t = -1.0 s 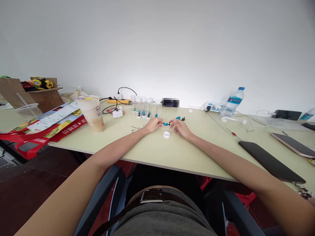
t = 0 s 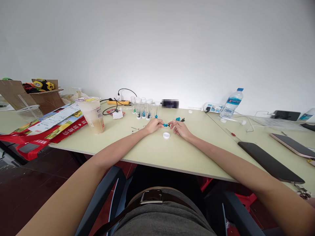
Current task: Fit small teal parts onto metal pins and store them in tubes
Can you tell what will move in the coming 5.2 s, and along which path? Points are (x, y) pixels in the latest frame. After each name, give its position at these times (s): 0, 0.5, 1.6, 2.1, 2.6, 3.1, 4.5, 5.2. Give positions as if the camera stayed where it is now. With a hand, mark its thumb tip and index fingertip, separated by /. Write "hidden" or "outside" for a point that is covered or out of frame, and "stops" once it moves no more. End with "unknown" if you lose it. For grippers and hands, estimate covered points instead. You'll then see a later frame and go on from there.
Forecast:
right hand: (174, 120)/(169, 125) (174, 119)/(169, 127) (170, 128)/(169, 125) stops

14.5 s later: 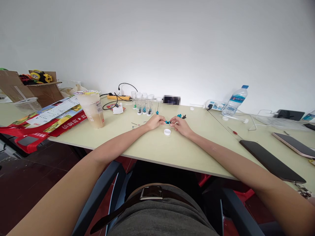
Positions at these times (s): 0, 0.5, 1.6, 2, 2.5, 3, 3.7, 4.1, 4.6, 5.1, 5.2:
right hand: (171, 124)/(171, 122) (171, 124)/(171, 122) (171, 125)/(171, 122) (171, 125)/(170, 123) (171, 125)/(171, 123) (171, 124)/(171, 123) (171, 125)/(170, 123) (171, 124)/(170, 123) (171, 122)/(171, 124) (174, 118)/(171, 122) (175, 118)/(171, 122)

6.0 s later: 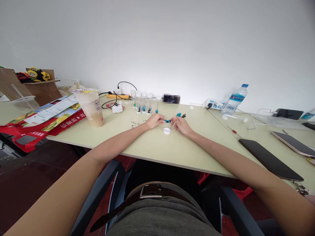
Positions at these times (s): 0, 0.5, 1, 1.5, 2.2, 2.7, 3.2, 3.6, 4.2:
left hand: (164, 121)/(165, 123) (164, 121)/(165, 123) (164, 121)/(164, 124) (165, 121)/(165, 123) (165, 121)/(165, 123) (165, 121)/(165, 122) (167, 120)/(168, 115) (171, 116)/(169, 116) (173, 118)/(170, 117)

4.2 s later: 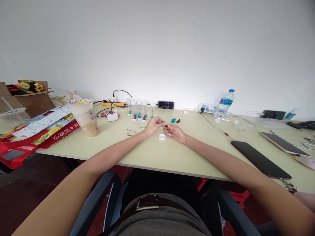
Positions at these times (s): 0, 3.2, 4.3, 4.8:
teal part on a metal pin: (165, 125) (159, 127) (153, 114) (153, 109)
clear tube with white base: (229, 121) hidden (157, 121) (156, 121)
left hand: (167, 124)/(165, 123) (159, 131)/(156, 131) (153, 112)/(156, 112) (153, 105)/(159, 105)
right hand: (167, 123)/(166, 129) (210, 120)/(215, 120) (155, 113)/(164, 117) (161, 94)/(159, 95)

